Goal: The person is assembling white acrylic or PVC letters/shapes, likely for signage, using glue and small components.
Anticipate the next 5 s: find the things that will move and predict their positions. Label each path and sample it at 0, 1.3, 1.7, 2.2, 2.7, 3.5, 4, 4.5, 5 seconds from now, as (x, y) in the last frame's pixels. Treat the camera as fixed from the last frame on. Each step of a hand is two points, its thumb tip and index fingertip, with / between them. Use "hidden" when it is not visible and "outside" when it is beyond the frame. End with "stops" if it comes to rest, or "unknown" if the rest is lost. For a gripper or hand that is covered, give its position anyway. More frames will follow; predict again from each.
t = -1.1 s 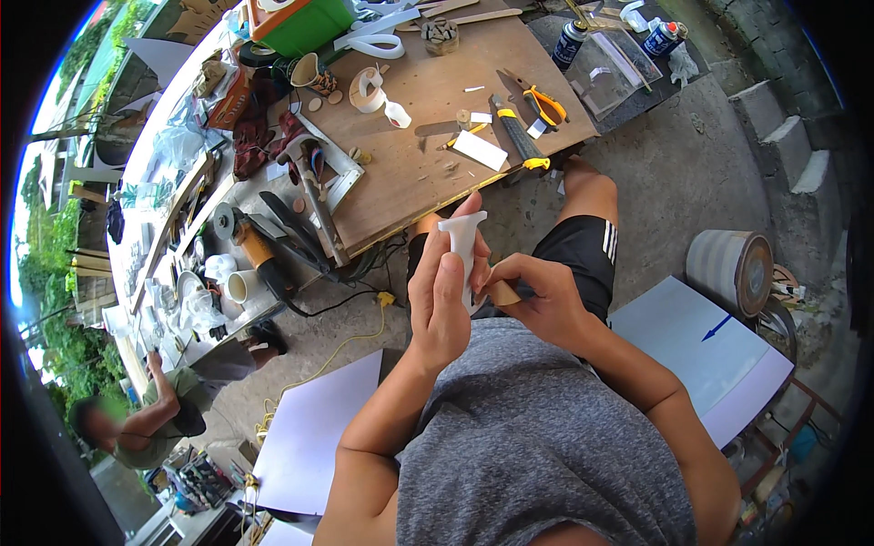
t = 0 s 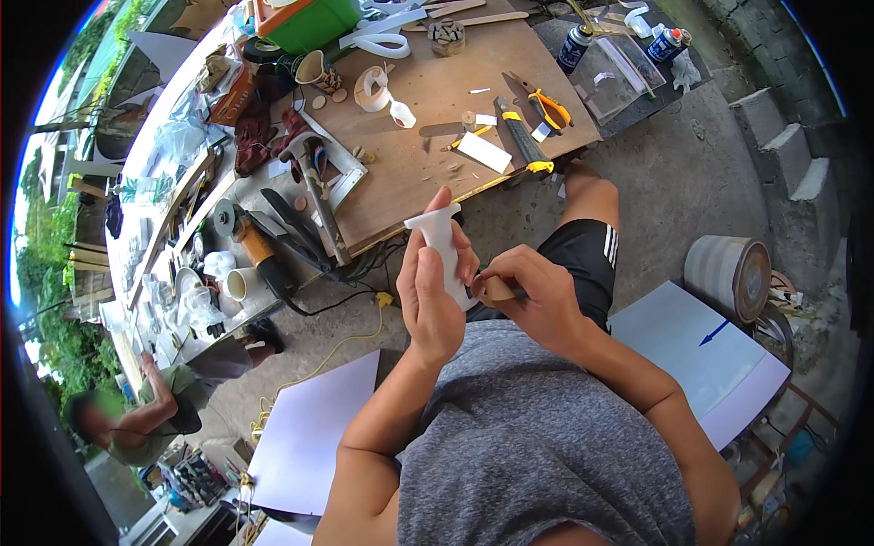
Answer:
white letter J: (442, 254) (420, 246) (404, 247) (424, 252) (483, 313) (462, 279) (471, 229) (480, 223) (441, 214)
folded brown sandpaper piece: (497, 288) (493, 295) (507, 293) (509, 277) (544, 262) (521, 249) (546, 263) (533, 266) (527, 302)
left hand: (421, 244)/(439, 191) (394, 227)/(406, 182) (374, 222)/(393, 181) (385, 248)/(409, 194) (501, 286)/(506, 270) (494, 275)/(488, 262) (493, 259)/(491, 243) (490, 255)/(489, 243) (446, 227)/(465, 225)
right hand: (485, 294)/(491, 273) (481, 298)/(490, 280) (493, 298)/(497, 278) (492, 283)/(489, 264) (517, 255)/(528, 241) (517, 272)/(522, 269) (521, 257)/(527, 242) (521, 268)/(523, 252) (532, 301)/(536, 294)

